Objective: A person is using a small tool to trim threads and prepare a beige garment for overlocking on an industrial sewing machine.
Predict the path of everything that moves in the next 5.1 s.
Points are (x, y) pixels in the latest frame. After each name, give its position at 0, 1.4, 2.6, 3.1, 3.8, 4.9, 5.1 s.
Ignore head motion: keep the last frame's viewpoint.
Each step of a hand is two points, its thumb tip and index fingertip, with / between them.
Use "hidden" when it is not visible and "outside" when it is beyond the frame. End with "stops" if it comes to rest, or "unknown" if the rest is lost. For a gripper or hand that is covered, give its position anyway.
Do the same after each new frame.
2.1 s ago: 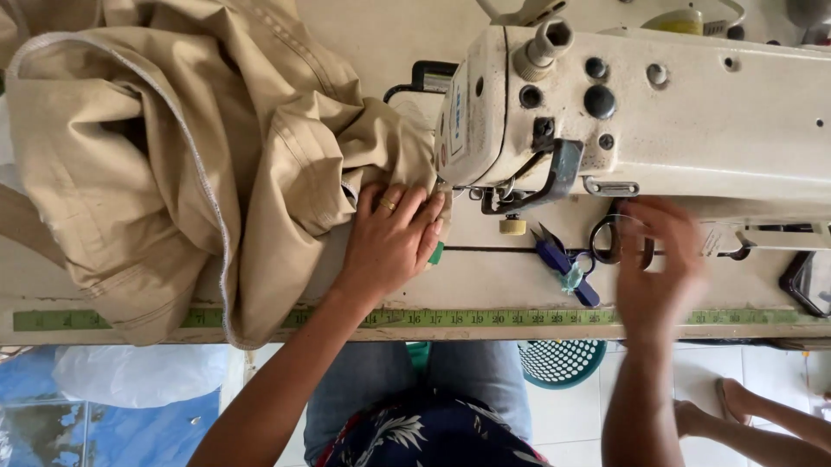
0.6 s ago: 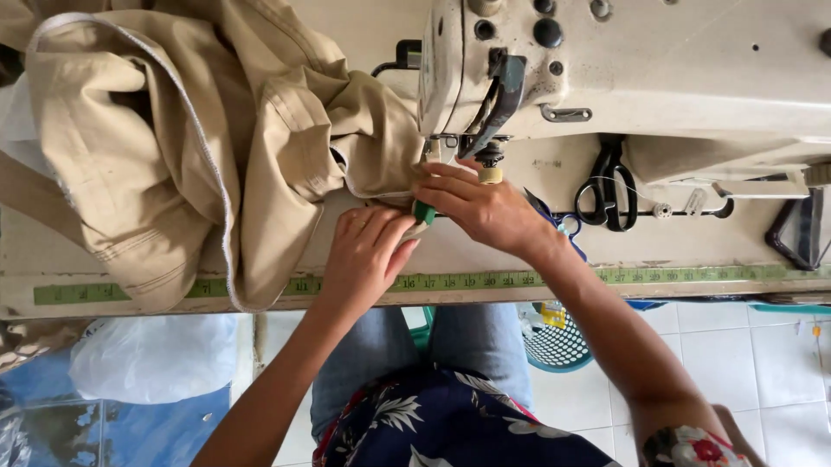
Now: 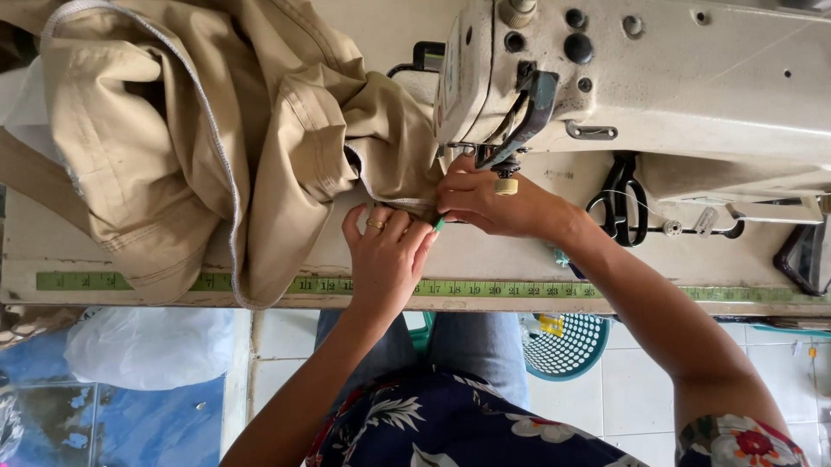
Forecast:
beige garment: (221, 145) (221, 139) (222, 137) (226, 130) (218, 129) (225, 127) (223, 122)
left hand: (431, 231)/(425, 234) (417, 228)/(428, 228) (432, 241)/(427, 243) (450, 248)/(434, 216) (438, 188)/(433, 196) (417, 194)/(427, 179) (418, 178)/(428, 165)
right hand: (439, 216)/(437, 208) (443, 214)/(432, 209) (439, 213)/(431, 209) (442, 231)/(437, 223) (436, 231)/(434, 231) (440, 206)/(433, 200) (441, 189)/(434, 185)

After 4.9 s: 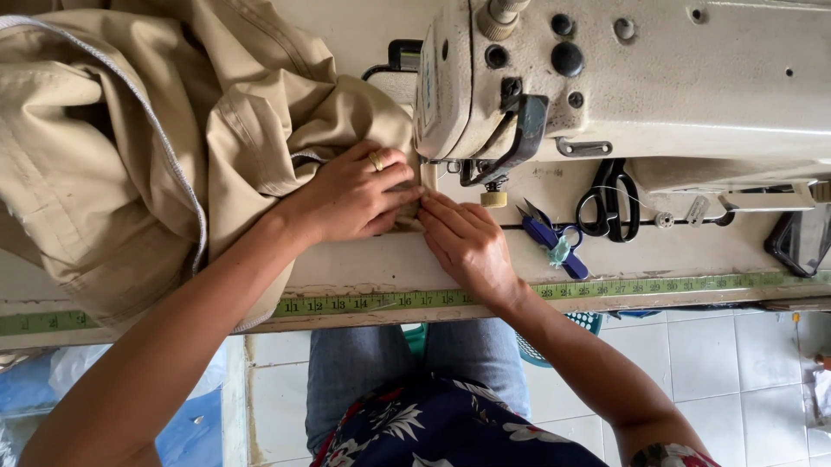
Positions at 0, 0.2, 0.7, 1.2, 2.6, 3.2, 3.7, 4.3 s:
beige garment: (182, 156) (179, 151) (178, 163) (177, 164) (165, 157) (172, 153) stops
left hand: (399, 209)/(409, 192) (399, 193)/(409, 177) (403, 223)/(404, 218) (436, 239)/(429, 214) (413, 220)/(407, 200) (422, 212)/(415, 216) (419, 218)/(412, 216) (409, 207)/(413, 197)
right hand: (424, 222)/(417, 216) (424, 204)/(416, 199) (424, 198)/(419, 190) (427, 223)/(421, 218) (423, 199)/(419, 192) (428, 198)/(419, 185) (419, 215)/(414, 204) (427, 211)/(423, 207)

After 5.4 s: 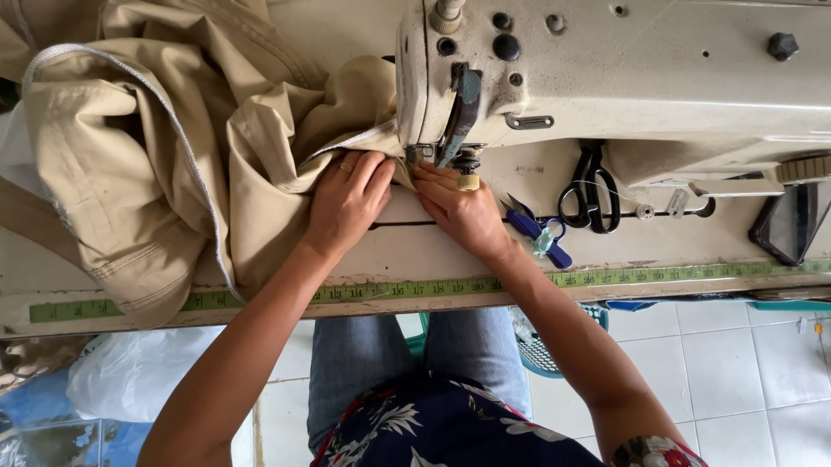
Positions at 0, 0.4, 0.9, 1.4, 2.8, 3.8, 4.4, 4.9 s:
left hand: (383, 174)/(390, 165) (413, 219)/(402, 220) (400, 222)/(398, 206) (407, 238)/(404, 213) (402, 221)/(409, 207) (399, 193)/(416, 176) (395, 193)/(410, 178) (382, 198)/(383, 197)
right hand: (417, 189)/(412, 187) (413, 204)/(408, 192) (412, 221)/(409, 218) (417, 189)/(421, 177) (442, 216)/(419, 204) (696, 181)/(692, 177) (667, 201)/(667, 190) unknown

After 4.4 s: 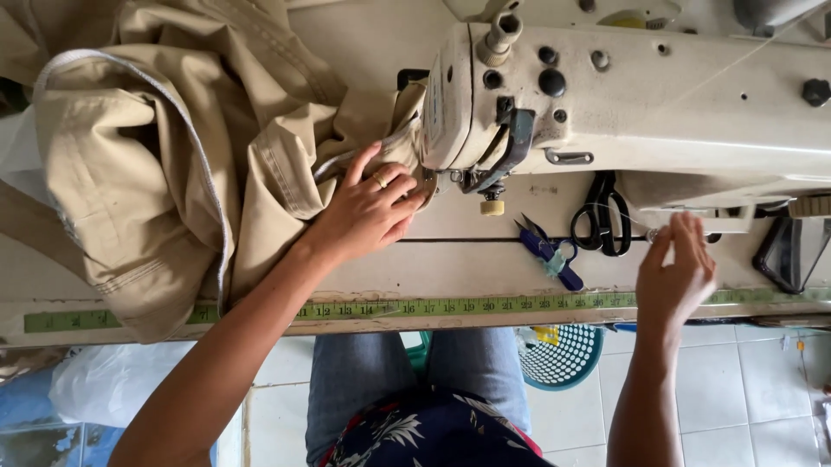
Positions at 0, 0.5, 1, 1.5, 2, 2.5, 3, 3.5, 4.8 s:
beige garment: (208, 166) (204, 171) (181, 195) (200, 190) stops
blue thread snips: (549, 254) (549, 254) (549, 254) (537, 249) (452, 262) (438, 260) (438, 265) (439, 285) (418, 288)
left hand: (409, 209)/(425, 194) (394, 213)/(396, 213) (357, 284)/(349, 277) (436, 246)/(425, 237) (421, 213)/(423, 211) (421, 214)/(424, 213) (424, 217)/(427, 219) (424, 225)/(421, 221) (368, 219)/(366, 224)

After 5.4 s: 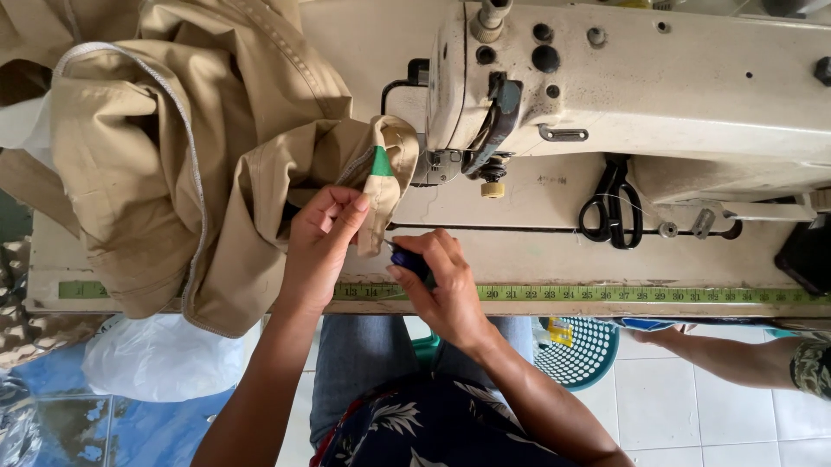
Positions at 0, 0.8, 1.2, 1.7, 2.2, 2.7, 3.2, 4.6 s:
beige garment: (210, 166) (206, 171) (218, 181) (225, 185) (218, 187) (219, 188) (220, 181) (219, 180)
blue thread snips: (412, 265) (436, 245) (470, 250) (470, 263) (473, 289) (536, 265) (549, 260) (477, 272)
left hand: (363, 198)/(364, 203) (372, 271)/(373, 256) (415, 314)/(409, 300) (409, 302)/(411, 308) (351, 277)/(363, 266) (399, 288)/(412, 253) (444, 230)/(455, 227) (439, 228)/(433, 226)
right hand: (392, 265)/(398, 238) (427, 245)/(436, 219) (453, 245)/(456, 225) (456, 260)/(464, 240) (457, 298)/(456, 270) (520, 271)/(525, 242) (528, 264)/(538, 235) (463, 278)/(474, 260)

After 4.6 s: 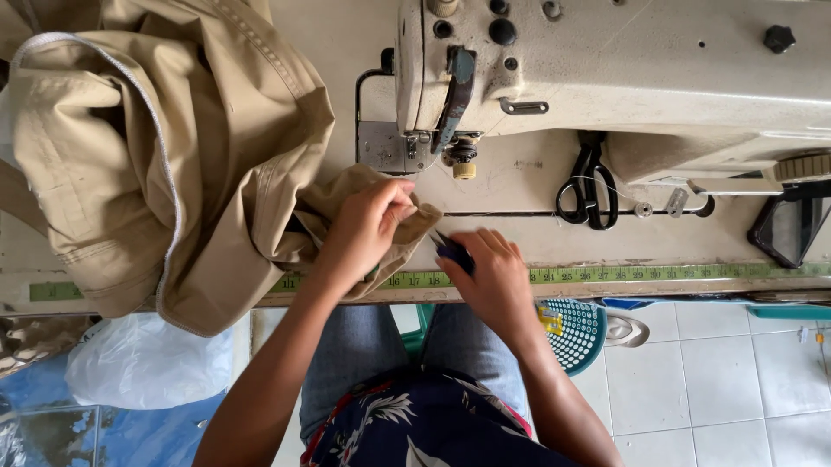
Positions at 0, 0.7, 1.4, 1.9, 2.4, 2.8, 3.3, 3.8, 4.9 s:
blue thread snips: (454, 253) (455, 255) (452, 253) (452, 243) (493, 228) (518, 239) (499, 228) (449, 245) (510, 237)
left hand: (415, 211)/(409, 209) (436, 226)/(437, 226) (430, 210)/(423, 212) (428, 208)/(419, 209) (430, 208)/(423, 207) (436, 219)/(430, 216) (431, 212)/(427, 209) (432, 209)/(429, 208) (439, 222)/(436, 223)
right hand: (440, 259)/(451, 241) (446, 267)/(455, 241) (440, 262)/(449, 240) (442, 248)/(449, 235) (465, 229)/(480, 213) (459, 226)/(467, 232) (476, 227)/(502, 213) (435, 252)/(454, 243) (483, 246)/(506, 210)

